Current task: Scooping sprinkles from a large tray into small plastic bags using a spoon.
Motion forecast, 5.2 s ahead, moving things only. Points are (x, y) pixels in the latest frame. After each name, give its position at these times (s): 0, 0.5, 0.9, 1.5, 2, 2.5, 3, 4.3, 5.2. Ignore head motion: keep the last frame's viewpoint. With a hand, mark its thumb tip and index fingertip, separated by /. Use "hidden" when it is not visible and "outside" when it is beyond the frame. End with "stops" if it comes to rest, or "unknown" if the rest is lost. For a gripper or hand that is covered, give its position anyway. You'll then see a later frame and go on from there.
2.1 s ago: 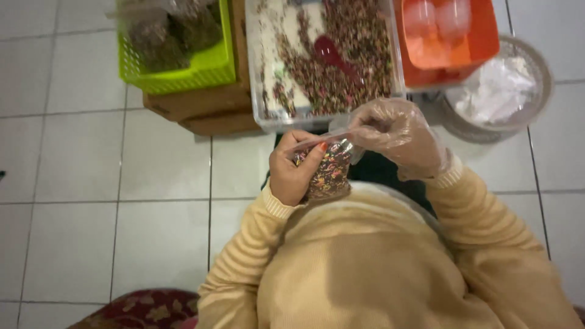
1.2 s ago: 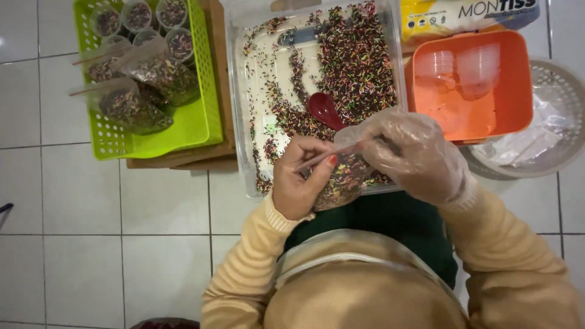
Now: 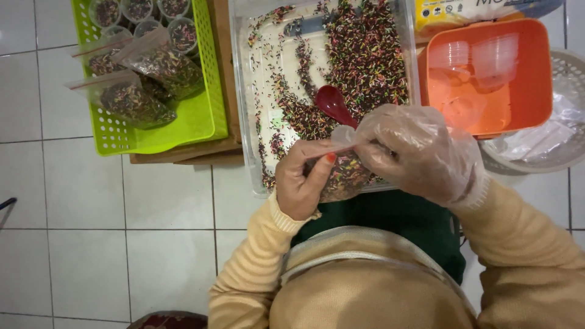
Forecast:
clear zip bag of sprinkles: (345, 172) (344, 173) (346, 175) (343, 177) (341, 173) (338, 173) (339, 172) (331, 160) (334, 167)
left hand: (328, 157)/(331, 149) (331, 156)/(334, 148) (335, 159)/(332, 152) (335, 160)/(334, 152) (322, 163)/(324, 160) (312, 160)/(316, 157) (306, 155)/(324, 148) (347, 178)/(327, 137) (338, 175)/(327, 152)
right hand: (351, 130)/(356, 135) (348, 135)/(356, 144) (347, 137)/(355, 148) (341, 136)/(360, 158) (358, 143)/(370, 152) (384, 135)/(389, 148) (387, 132)/(389, 141) (366, 137)/(377, 131) (375, 127)/(391, 139)

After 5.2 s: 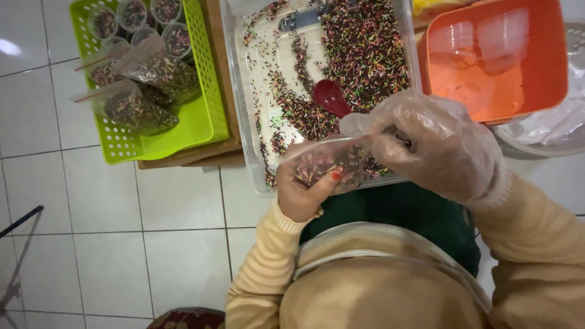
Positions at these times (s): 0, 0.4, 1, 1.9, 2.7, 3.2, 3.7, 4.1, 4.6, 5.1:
clear zip bag of sprinkles: (329, 164) (323, 167) (322, 168) (327, 168) (334, 163) (338, 164) (338, 164) (342, 166) (346, 167) (349, 170)
left hand: (336, 171)/(324, 148) (320, 167)/(317, 150) (328, 171)/(319, 154) (338, 170)/(328, 151) (322, 163)/(323, 151) (325, 164)/(330, 156) (326, 165)/(331, 154) (331, 165)/(335, 154) (340, 163)/(341, 154) (335, 165)/(334, 155)
right hand: (367, 121)/(383, 132) (352, 139)/(366, 136) (353, 139)/(355, 140) (347, 147)/(353, 148) (370, 130)/(369, 139) (369, 131)/(368, 143) (359, 134)/(365, 144) (362, 137)/(364, 147) (359, 137)/(358, 145) (355, 130)/(361, 150)

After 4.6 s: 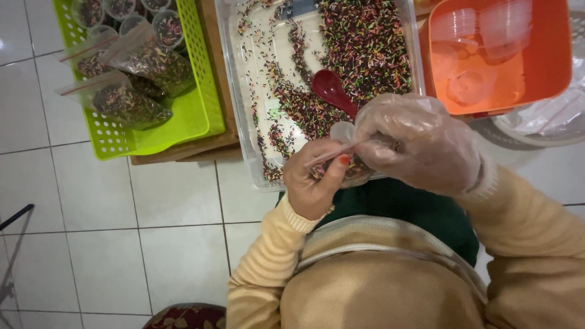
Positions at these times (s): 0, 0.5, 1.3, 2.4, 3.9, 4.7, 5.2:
clear zip bag of sprinkles: (347, 163) (350, 165) (350, 163) (346, 158) stops
left hand: (341, 158)/(342, 149) (336, 160)/(334, 149) (337, 155)/(337, 148) (370, 172)/(350, 136) (361, 165)/(353, 132) (352, 172)/(339, 137) (334, 155)/(343, 146)
right hand: (362, 131)/(360, 139) (358, 124)/(364, 145) (347, 123)/(353, 142) (345, 121)/(360, 137) (363, 114)/(374, 109) (377, 126)/(395, 137) (359, 128)/(377, 130)

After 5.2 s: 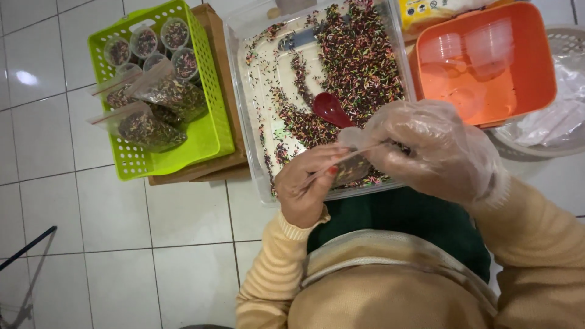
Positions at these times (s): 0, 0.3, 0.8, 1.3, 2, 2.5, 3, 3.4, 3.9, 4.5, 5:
clear zip bag of sprinkles: (344, 168) (343, 174) (343, 181) (335, 187) (314, 178) (308, 182) (308, 175) (317, 175) (322, 176) (331, 172) (342, 161)
left hand: (333, 169)/(340, 161) (329, 173)/(335, 166) (330, 177)/(333, 169) (329, 186)/(332, 184) (303, 188)/(311, 184) (306, 193)/(306, 184) (307, 191)/(305, 184) (309, 190)/(306, 186) (305, 191)/(303, 185) (296, 180)/(300, 180) (341, 181)/(321, 141)
right hand: (353, 144)/(368, 145) (365, 143)/(365, 148) (355, 159)/(358, 162) (350, 174)/(364, 181) (345, 162)/(341, 166) (323, 171)/(325, 174) (320, 170)/(325, 167) (330, 167)/(329, 166) (338, 159)/(334, 154) (346, 157)/(362, 161) (369, 158)/(375, 160)

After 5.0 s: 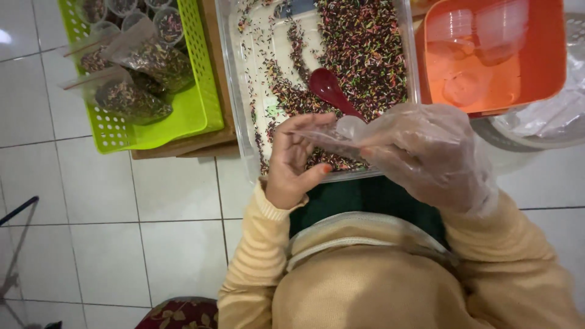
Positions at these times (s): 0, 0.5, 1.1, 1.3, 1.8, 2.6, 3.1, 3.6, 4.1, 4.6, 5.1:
clear zip bag of sprinkles: (332, 144) (346, 148) (338, 144) (336, 143) (330, 148) (318, 151) (326, 153) (332, 155) (330, 159) stops
left hand: (329, 165)/(311, 121) (362, 168)/(351, 129) (350, 159)/(331, 126) (345, 159)/(323, 126) (342, 161)/(323, 133) (334, 159)/(316, 131) (343, 160)/(324, 131) (349, 162)/(328, 131) (351, 169)/(326, 144) (350, 168)/(332, 140) (350, 167)/(335, 141)
right hand: (360, 143)/(366, 145) (382, 128)/(386, 124) (366, 117)/(391, 116) (360, 116)/(383, 118) (354, 128)/(354, 125) (330, 139)/(339, 134) (336, 136)/(349, 133) (355, 125)/(358, 142) (334, 135)/(347, 134) (335, 138)/(339, 133) (334, 141)/(345, 139)

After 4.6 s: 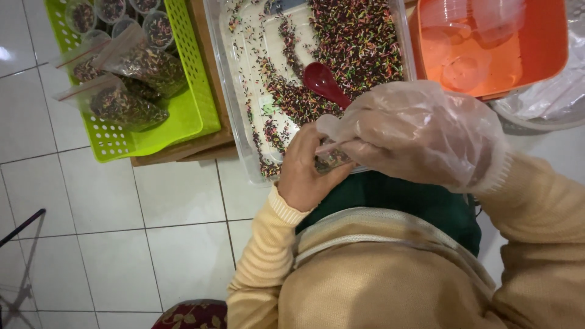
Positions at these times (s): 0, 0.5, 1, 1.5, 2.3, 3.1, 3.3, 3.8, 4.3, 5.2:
clear zip bag of sprinkles: (334, 154) (335, 155) (333, 158) (332, 160) (335, 152) (333, 150) (333, 150) (330, 146) (327, 146) (301, 131)
left hand: (355, 160)/(334, 132) (354, 159)/(337, 133) (355, 160)/(338, 136) (355, 159)/(341, 133) (356, 167)/(336, 138) (349, 163)/(334, 131) (346, 162)/(333, 131) (340, 160)/(324, 129) (338, 161)/(321, 129) (324, 155)/(308, 125)
right hand: (337, 129)/(341, 124) (336, 132)/(348, 129) (335, 136)/(347, 134) (332, 138)/(326, 140) (334, 124)/(344, 129) (347, 114)/(344, 121) (351, 113)/(352, 123) (358, 111)/(358, 113) (351, 122)/(354, 115) (323, 129)/(323, 104)

